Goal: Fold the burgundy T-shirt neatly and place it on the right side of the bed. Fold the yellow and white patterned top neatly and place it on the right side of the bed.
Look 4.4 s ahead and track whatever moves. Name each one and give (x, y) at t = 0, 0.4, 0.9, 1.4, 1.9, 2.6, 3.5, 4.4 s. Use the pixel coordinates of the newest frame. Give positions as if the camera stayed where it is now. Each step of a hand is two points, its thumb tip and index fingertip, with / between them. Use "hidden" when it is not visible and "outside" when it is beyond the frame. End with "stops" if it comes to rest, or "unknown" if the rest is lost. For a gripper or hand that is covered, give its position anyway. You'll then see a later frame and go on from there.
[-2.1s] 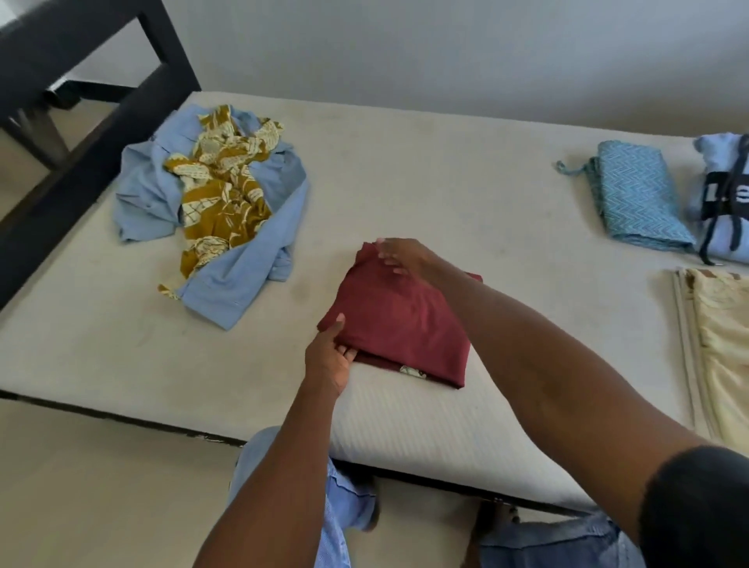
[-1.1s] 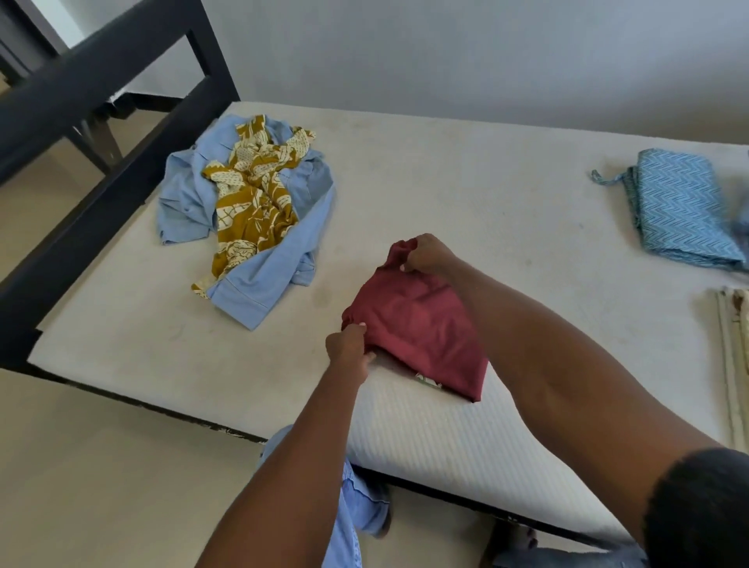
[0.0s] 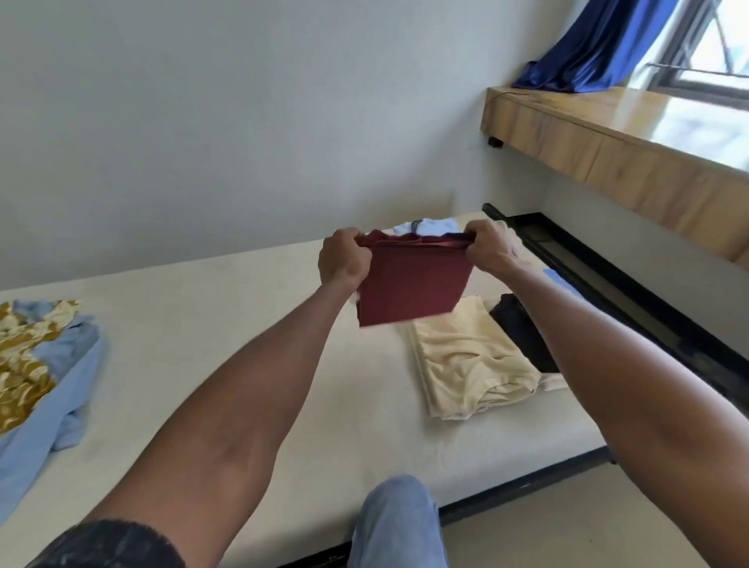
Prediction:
burgundy T-shirt: (413, 276) (477, 345) (476, 353) (468, 350) stops
yellow and white patterned top: (23, 357) (23, 357) (23, 357) (23, 357) (23, 357) (1, 401) outside (87, 482)
light blue shirt: (49, 404) (49, 404) (49, 404) (49, 404) (54, 394) (92, 375) (25, 369) outside
left hand: (365, 251)/(369, 245) (435, 378)/(435, 374) (361, 373)/(365, 346) (87, 452)/(93, 435) (14, 487)/outside (35, 448)/(43, 445) outside (131, 486)/(140, 479)
right hand: (481, 250)/(469, 250) (545, 343)/(538, 339) (423, 348)/(414, 336) (215, 396)/(202, 372) (180, 441)/(180, 426) (183, 387)/(191, 377) (35, 420)/(84, 391) (97, 437)/(92, 466)

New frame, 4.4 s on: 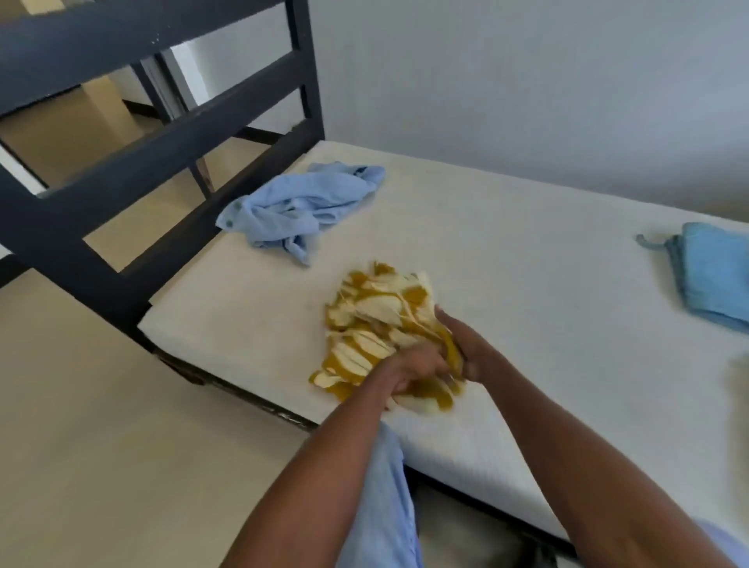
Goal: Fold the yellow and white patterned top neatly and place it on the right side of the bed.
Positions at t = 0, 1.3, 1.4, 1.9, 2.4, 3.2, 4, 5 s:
yellow and white patterned top: (380, 334) (535, 479) (538, 483) (541, 460) (543, 423) (535, 431) (527, 462) (504, 414)
left hand: (451, 377)/(457, 375) (591, 409)/(578, 421) (622, 409)/(618, 427) (570, 403)/(567, 404) (563, 356)/(561, 370) (495, 313)/(492, 320) (478, 353)/(450, 342) (432, 424)/(436, 420)
right hand: (429, 315)/(411, 334) (606, 436)/(627, 401) (579, 459)/(585, 417) (663, 392)/(652, 398) (744, 416)/(719, 408) outside/(715, 408) (709, 422)/(705, 442) (587, 472)/(592, 453)

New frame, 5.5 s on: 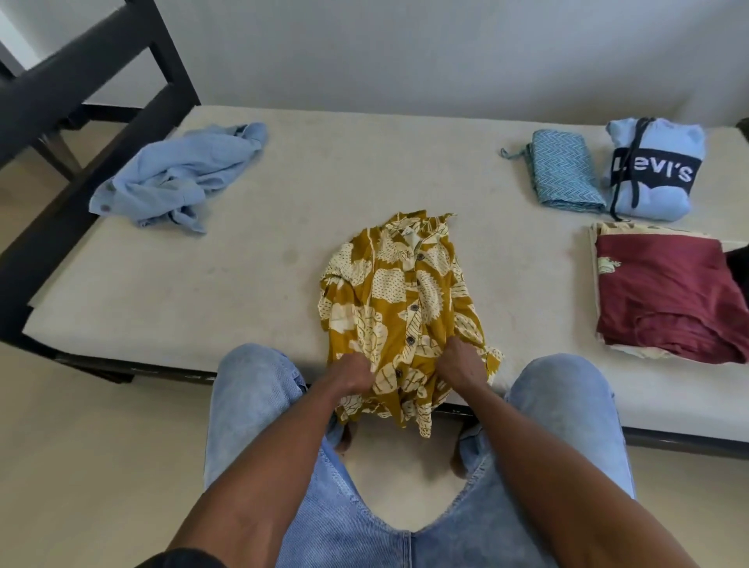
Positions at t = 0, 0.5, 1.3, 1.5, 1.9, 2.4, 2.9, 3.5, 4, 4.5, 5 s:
left hand: (365, 380)/(364, 383) (395, 281)/(395, 286) (408, 281)/(406, 285) (406, 278)/(405, 285) (409, 279)/(406, 285) (404, 284)/(405, 282) (415, 281)/(408, 290) (405, 289)/(404, 288) (402, 287)/(400, 286) (406, 290)/(407, 286) (407, 284)/(408, 284)
right hand: (443, 354)/(444, 353) (441, 296)/(430, 290) (425, 272)/(429, 273) (419, 287)/(423, 290) (426, 290)/(418, 293) (419, 285)/(416, 287) stops

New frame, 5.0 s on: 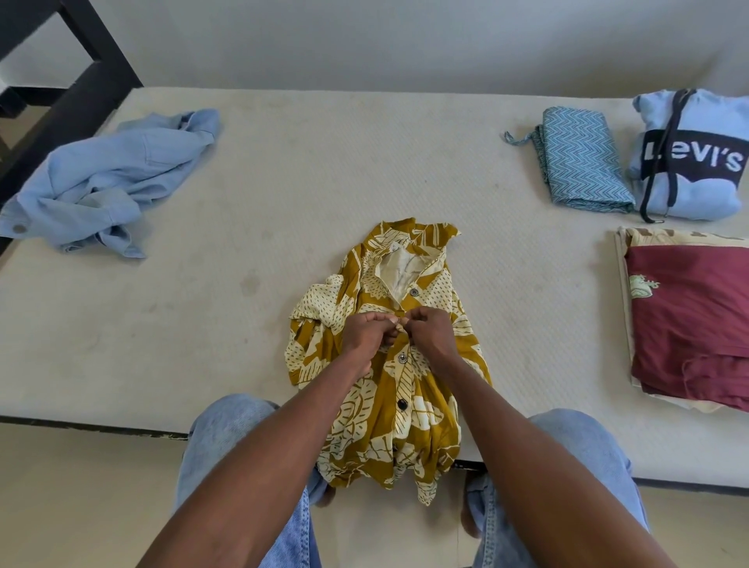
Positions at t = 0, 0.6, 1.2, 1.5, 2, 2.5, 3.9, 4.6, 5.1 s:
left hand: (395, 321)/(397, 322) (401, 315)/(400, 326) (395, 318)/(393, 317) (387, 312)/(393, 318) (397, 317)/(399, 323) (394, 319)/(393, 327) (388, 284)/(387, 289) (394, 294)/(395, 302) (403, 281)/(404, 283)
right hand: (405, 322)/(402, 327) (415, 322)/(408, 321) (406, 326)/(397, 326) (408, 324)/(405, 322) (416, 326)/(412, 321) (413, 319)/(408, 316) (429, 295)/(422, 297) (425, 292)/(421, 291) (424, 289)/(416, 288)

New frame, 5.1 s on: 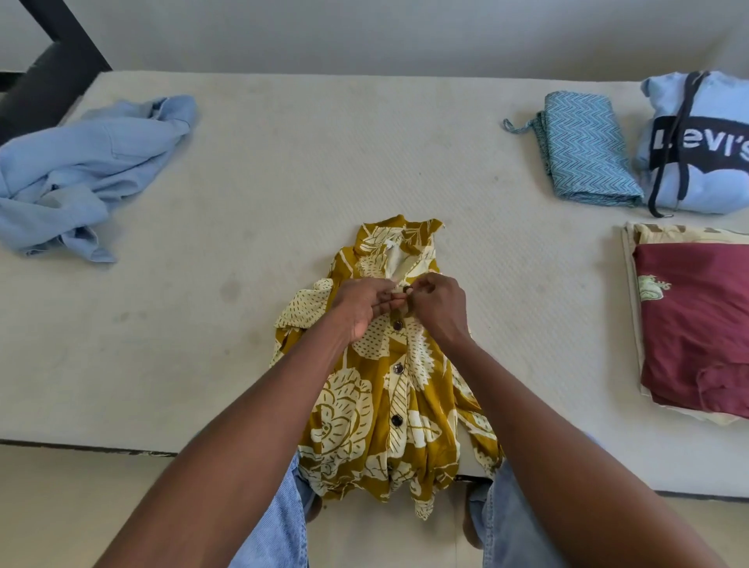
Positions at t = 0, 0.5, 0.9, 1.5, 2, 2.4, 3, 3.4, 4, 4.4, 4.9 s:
yellow and white patterned top: (384, 365) (385, 361) (386, 362) (386, 361) (386, 360) (386, 361) (387, 365) (374, 366) (368, 379) (372, 389) (386, 400)
left hand: (397, 286)/(397, 289) (397, 279)/(395, 281) (395, 279)/(397, 282) (399, 281)/(399, 281) (395, 287)/(396, 287) (392, 279)/(395, 286) (360, 308)/(359, 288) (334, 300)/(326, 266) (356, 342)/(357, 329) (395, 354)/(420, 354) (406, 321)/(412, 318)
right hand: (419, 294)/(410, 294) (412, 284)/(409, 288) (411, 280)/(409, 284) (401, 280)/(401, 286) (410, 279)/(408, 268) (416, 280)/(414, 272) (454, 325)/(463, 322) (493, 261)/(500, 237) (415, 401)/(433, 400) (427, 412)/(427, 407) (440, 395)/(447, 380)

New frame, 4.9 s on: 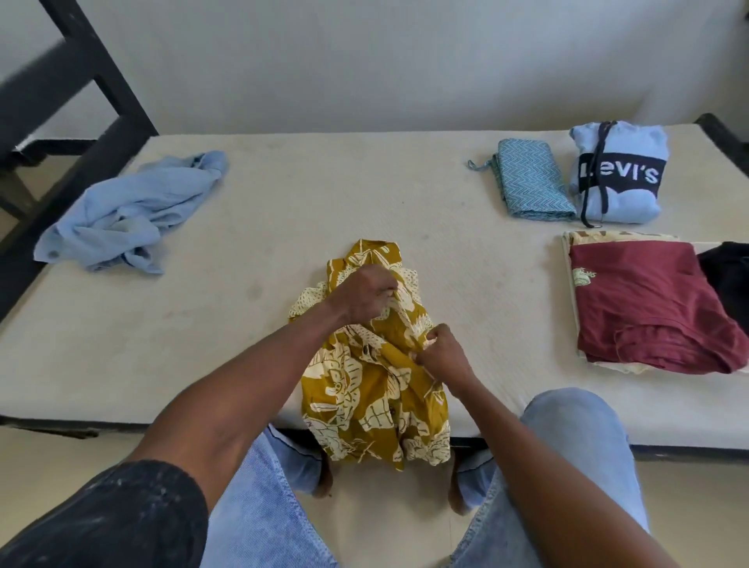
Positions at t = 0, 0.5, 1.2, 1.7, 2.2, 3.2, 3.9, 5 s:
yellow and white patterned top: (374, 357) (403, 380) (371, 245) (387, 276) (355, 318) (328, 305) (314, 241) (278, 287)
left hand: (387, 295)/(393, 295) (370, 307)/(367, 295) (337, 172)/(301, 162) (266, 176)/(278, 162) (315, 236)/(311, 218) (284, 223)/(266, 224) (240, 137)/(238, 115) (293, 165)/(293, 162)
right hand: (416, 354)/(421, 343) (425, 329)/(432, 319) (521, 152)/(510, 145) (499, 232)/(498, 225) (427, 251)/(426, 245) (334, 220)/(324, 220) (454, 194)/(444, 188) (290, 198)/(301, 198)

